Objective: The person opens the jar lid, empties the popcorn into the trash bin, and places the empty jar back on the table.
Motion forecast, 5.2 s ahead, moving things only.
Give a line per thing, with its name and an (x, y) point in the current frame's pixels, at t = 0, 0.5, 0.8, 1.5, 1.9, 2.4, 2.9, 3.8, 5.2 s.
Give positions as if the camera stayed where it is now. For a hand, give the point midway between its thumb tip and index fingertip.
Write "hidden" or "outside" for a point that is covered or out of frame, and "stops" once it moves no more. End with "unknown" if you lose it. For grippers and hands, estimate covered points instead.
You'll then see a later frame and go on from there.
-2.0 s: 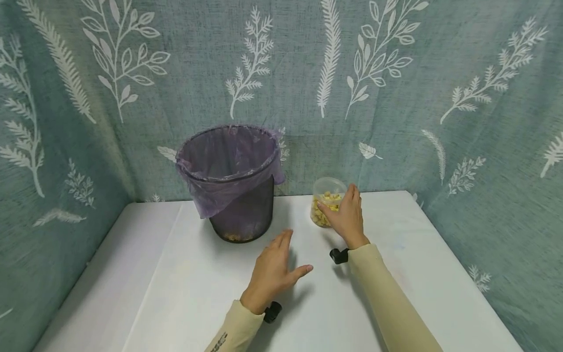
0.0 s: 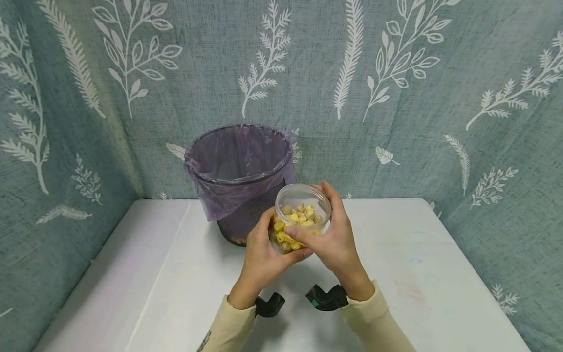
clear plastic jar: (297, 222) (294, 223) (299, 228) (298, 234) (300, 240) (294, 229) (300, 237) (298, 231) (297, 231)
clear round jar lid: (303, 206) (298, 206) (306, 210) (304, 216) (304, 223) (298, 215) (304, 223) (301, 220) (301, 218)
yellow popcorn: (294, 228) (292, 228) (296, 234) (296, 241) (299, 247) (292, 234) (298, 242) (296, 235) (295, 235)
left hand: (290, 227) (288, 229) (293, 233) (296, 241) (298, 246) (292, 234) (298, 242) (293, 236) (293, 236)
right hand: (299, 203) (297, 205) (297, 207) (293, 215) (292, 219) (295, 211) (292, 216) stops

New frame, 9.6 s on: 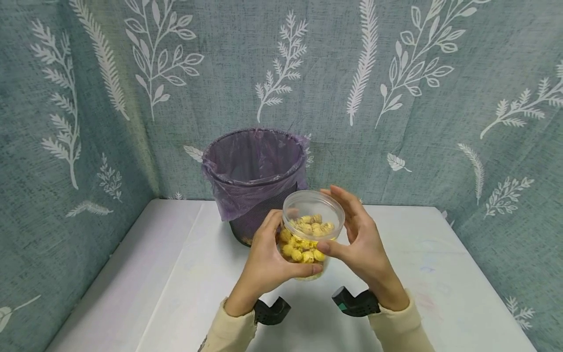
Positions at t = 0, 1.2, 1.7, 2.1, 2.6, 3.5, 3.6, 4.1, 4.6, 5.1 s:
clear round jar lid: (313, 215) (316, 213) (314, 220) (311, 213) (309, 219) (310, 217) (311, 218) (309, 210) (328, 207) (379, 197)
right hand: (315, 211) (312, 213) (315, 214) (310, 212) (315, 212) (315, 211) (316, 210) (310, 212) (327, 207) (374, 194)

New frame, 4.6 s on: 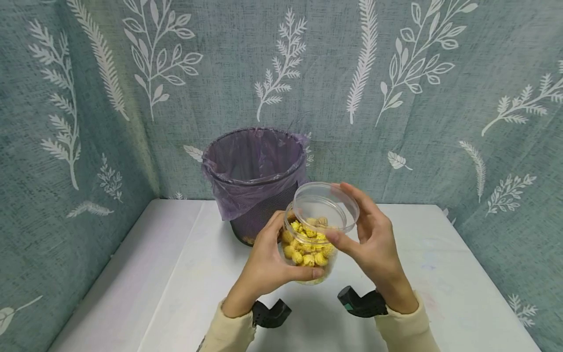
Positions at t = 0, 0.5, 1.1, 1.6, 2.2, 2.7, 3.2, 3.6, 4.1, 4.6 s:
clear plastic jar: (310, 240) (312, 238) (307, 236) (306, 237) (293, 235) (286, 233) (282, 233) (264, 227) (225, 181) (224, 146)
clear round jar lid: (325, 206) (377, 194) (364, 235) (364, 235) (370, 239) stops
yellow popcorn: (308, 244) (310, 243) (306, 241) (304, 242) (291, 240) (285, 238) (282, 238) (265, 231) (223, 187) (224, 150)
left hand: (306, 238) (305, 237) (301, 236) (299, 236) (286, 234) (280, 234) (274, 234) (259, 225) (218, 180) (218, 142)
right hand: (327, 206) (374, 192) (359, 222) (361, 234) (334, 185) (304, 153) (290, 152) stops

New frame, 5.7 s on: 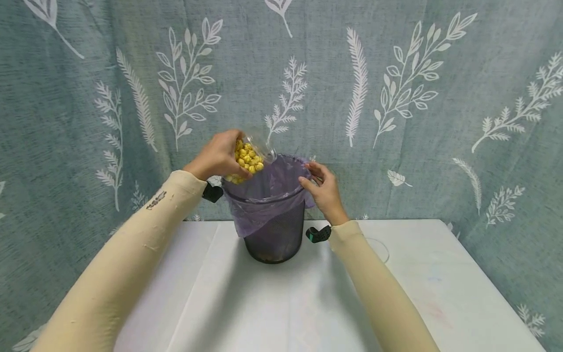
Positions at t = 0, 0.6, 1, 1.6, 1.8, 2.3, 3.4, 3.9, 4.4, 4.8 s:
clear plastic jar: (249, 158) (250, 162) (252, 162) (252, 163) (252, 163) (254, 165) stops
yellow popcorn: (245, 160) (248, 165) (251, 165) (252, 166) (253, 167) (253, 169) stops

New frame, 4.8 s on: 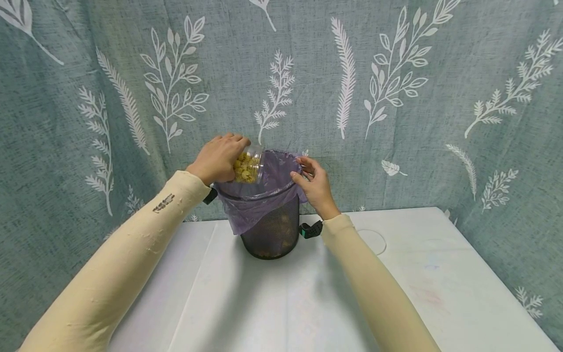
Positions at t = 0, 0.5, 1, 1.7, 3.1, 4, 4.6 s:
yellow popcorn: (245, 169) (247, 169) (245, 168) (247, 169) (247, 169) (253, 175) (256, 183)

